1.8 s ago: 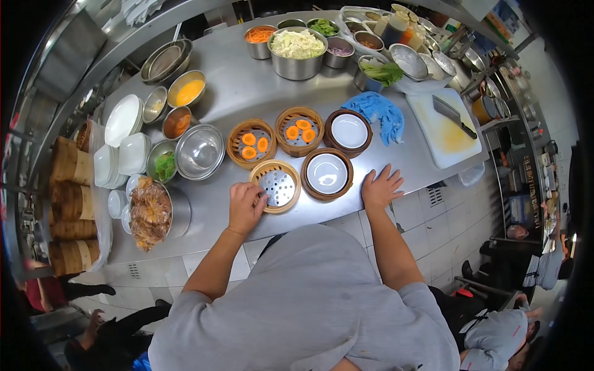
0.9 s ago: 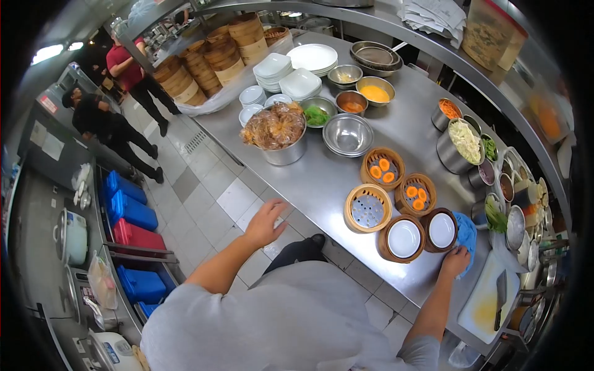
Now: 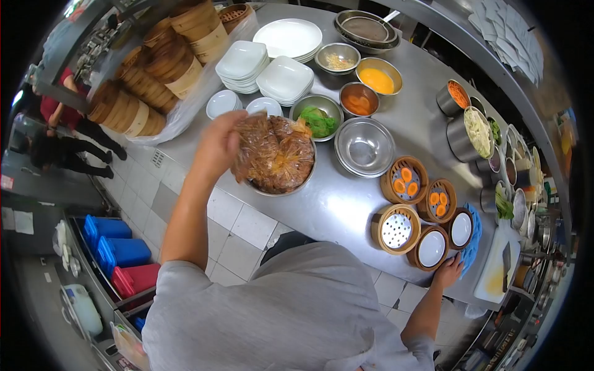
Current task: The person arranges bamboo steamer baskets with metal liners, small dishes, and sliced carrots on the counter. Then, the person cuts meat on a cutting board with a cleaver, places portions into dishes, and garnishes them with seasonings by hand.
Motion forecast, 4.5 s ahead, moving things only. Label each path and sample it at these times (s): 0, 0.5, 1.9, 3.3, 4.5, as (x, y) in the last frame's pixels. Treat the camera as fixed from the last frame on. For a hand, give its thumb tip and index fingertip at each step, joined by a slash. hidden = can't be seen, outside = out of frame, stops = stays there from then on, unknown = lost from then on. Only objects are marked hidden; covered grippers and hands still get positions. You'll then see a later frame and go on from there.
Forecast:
cleaver with black handle: (507, 262) (507, 262) (505, 262) (499, 290) (518, 289)
clear plastic meat portion bag: (255, 148) (284, 163) (491, 265) (482, 267) (507, 277)
clear plastic meat portion bag: (262, 135) (308, 153) (490, 254) (499, 275) (507, 273)
left hand: (236, 126)/(246, 116) (286, 166)/(288, 152) (497, 255)/(499, 251) (499, 281)/(499, 278) (506, 268)/(502, 270)
right hand: (453, 257)/(461, 251) (452, 260)/(460, 256) (501, 286)/(510, 280) (496, 308)/(497, 307) (511, 306)/(511, 304)

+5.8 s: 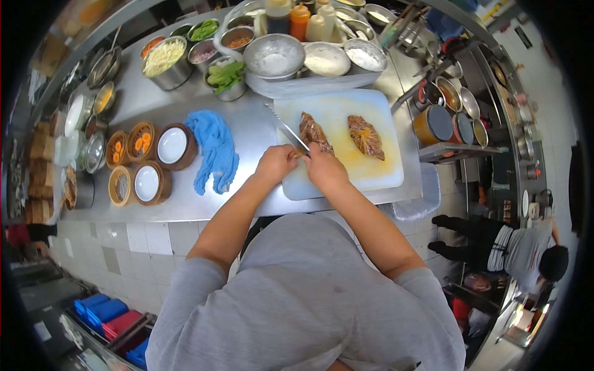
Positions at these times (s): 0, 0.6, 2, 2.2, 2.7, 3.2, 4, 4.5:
cleaver with black handle: (290, 133) (356, 138) (385, 126) stops
clear plastic meat portion bag: (316, 134) (333, 134) (345, 142) (347, 154) (300, 195) (176, 236) (127, 186) (127, 190)
left hand: (293, 158)/(289, 156) (241, 188)/(235, 183) (338, 158)/(345, 124) (340, 162)/(337, 139) (297, 173)/(293, 166) (170, 211)/(179, 206) (115, 179)/(118, 174) (130, 190)/(128, 185)
right hand: (306, 156)/(314, 153) (366, 173)/(371, 156) (374, 203)/(381, 180) (342, 185)/(362, 149) (301, 193)/(301, 169) (172, 226)/(181, 199) (147, 178)/(139, 168) (146, 179)/(146, 174)

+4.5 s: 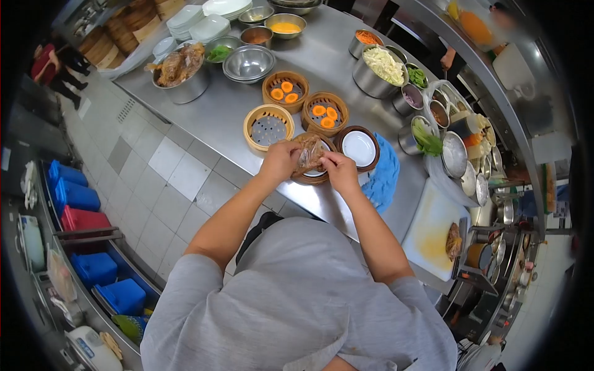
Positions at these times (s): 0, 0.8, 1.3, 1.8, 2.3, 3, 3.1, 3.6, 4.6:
clear plastic meat portion bag: (309, 153) (316, 148) (310, 155) (314, 144) (316, 134) (322, 127) (324, 125) (357, 116) (416, 226)
brown braised chicken feet: hidden (312, 161) (310, 163) (310, 161) (314, 159) (314, 159) (314, 159) (314, 159) (326, 165)
left hand: (299, 150)/(298, 143) (299, 159)/(319, 127) (303, 161)/(319, 138) (309, 145)/(306, 141) (313, 139)/(314, 131) (310, 140)/(310, 130) (307, 144)/(307, 136) (323, 137)/(318, 128) (325, 161)/(331, 160)
right hand: (324, 157)/(324, 151) (341, 140)/(341, 141) (320, 149)/(318, 153) (324, 135)/(329, 129) (326, 122)/(324, 127) (340, 111)/(328, 111) (346, 108)/(334, 107) (390, 106)/(378, 100) (422, 220)/(419, 212)

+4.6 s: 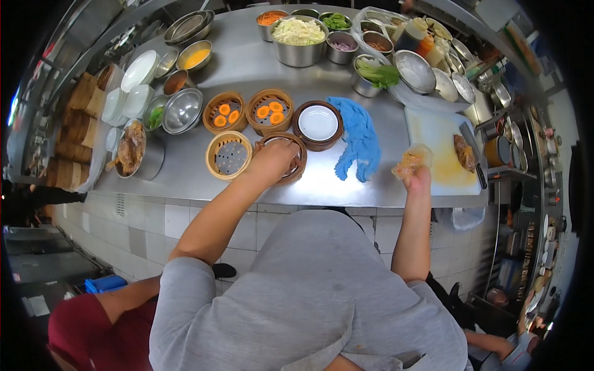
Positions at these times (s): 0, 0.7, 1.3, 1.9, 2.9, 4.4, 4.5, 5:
clear plastic meat portion bag: (413, 162) (414, 162) (410, 160) (412, 159) (406, 158) (415, 166) (414, 165) (419, 185)
brown braised chicken feet: (290, 160) (282, 162) (270, 153) (275, 155) (276, 157) (286, 157) stops
left hand: (287, 157)/(292, 152) (291, 141)/(290, 136) (298, 142)/(301, 137) (261, 139)/(265, 132) (254, 160)/(257, 147) (278, 171)/(282, 136) (280, 167)/(281, 136) (288, 135)/(291, 131)
right hand: (419, 152)/(411, 146) (419, 152)/(411, 145) (416, 149)/(407, 142) (417, 147)/(408, 141) (411, 147)/(403, 141) (422, 156)/(414, 147) (422, 154)/(412, 146) (428, 174)/(419, 165)

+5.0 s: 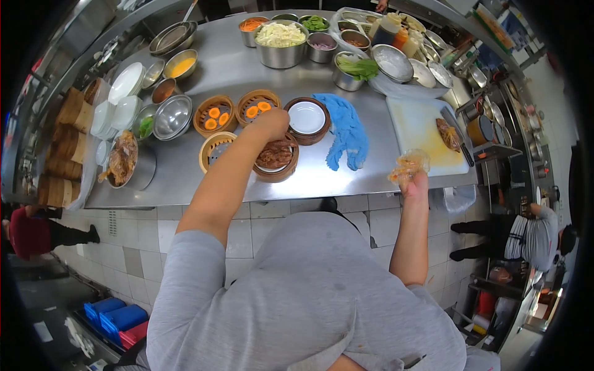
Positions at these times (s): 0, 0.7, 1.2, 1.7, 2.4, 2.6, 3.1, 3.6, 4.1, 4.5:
blue cleaning cloth: (346, 131) (346, 131) (346, 131) (346, 131) (346, 131) (349, 135) (379, 168) (364, 164) (332, 148) (331, 150)
dark bamboo steamer with white dish: (307, 120) (307, 120) (307, 120) (307, 120) (307, 120) (307, 120) (307, 120) (307, 120) (307, 107) (307, 107)
clear plastic meat portion bag: (408, 167) (407, 160) (415, 178) (422, 167) (488, 186) hidden hidden hidden hidden hidden
left hand: (279, 130)/(281, 127) (283, 152)/(288, 143) (291, 121)/(283, 118) (427, 174)/(423, 165) (395, 124)/(389, 105) (367, 158)/(366, 146) (331, 149)/(303, 147) (323, 149)/(299, 128) (323, 133)/(295, 122) (321, 135)/(305, 127)
right hand: (415, 155)/(406, 148) (412, 151)/(406, 143) (428, 166)/(418, 161) (433, 162)/(425, 155) (493, 184)/(486, 182) (487, 181)/(483, 180) (387, 164)/(383, 152) (339, 107)/(333, 97) (311, 127)/(303, 118) (308, 124)/(298, 114)

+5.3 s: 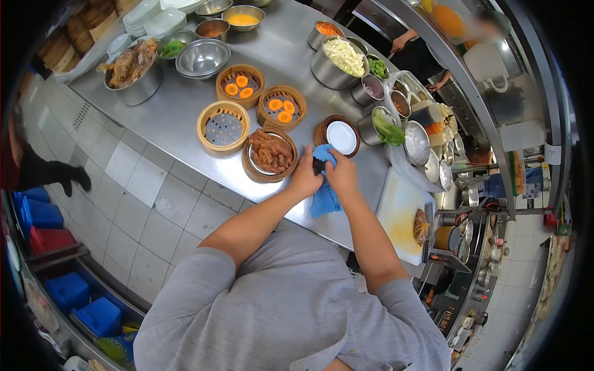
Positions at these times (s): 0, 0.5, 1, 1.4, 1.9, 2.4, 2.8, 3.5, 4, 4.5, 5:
blue cleaning cloth: (325, 188) (330, 191) (330, 189) (321, 184) (323, 184) (354, 203) (381, 196) (391, 200) stops
dark bamboo steamer with white dish: (337, 137) (340, 138) (338, 136) (338, 136) (338, 136) (338, 136) (338, 136) (354, 193) (356, 201) stops
clear plastic meat portion bag: (420, 227) (420, 227) (420, 227) (420, 227) (420, 227) (420, 227) (420, 222) (411, 229) (369, 187) (345, 190) (345, 189)
left hand: (322, 167)/(307, 141) (319, 162)/(326, 133) (290, 195)/(289, 180) (255, 171)/(244, 160) (263, 142)/(252, 123) (325, 175)/(323, 160) (371, 201)/(377, 189) (358, 219)/(357, 205) (380, 190)/(376, 185) (343, 189)/(334, 170) (338, 182)/(335, 178)
right hand: (329, 160)/(333, 148) (337, 166)/(339, 153) (330, 148)/(333, 144) (287, 136)/(285, 131) (314, 171)/(316, 163) (347, 204)/(348, 189) (417, 227)/(433, 217) (415, 226)/(417, 221) (396, 187)/(388, 178) (370, 188)/(368, 183) (365, 189)/(364, 185)

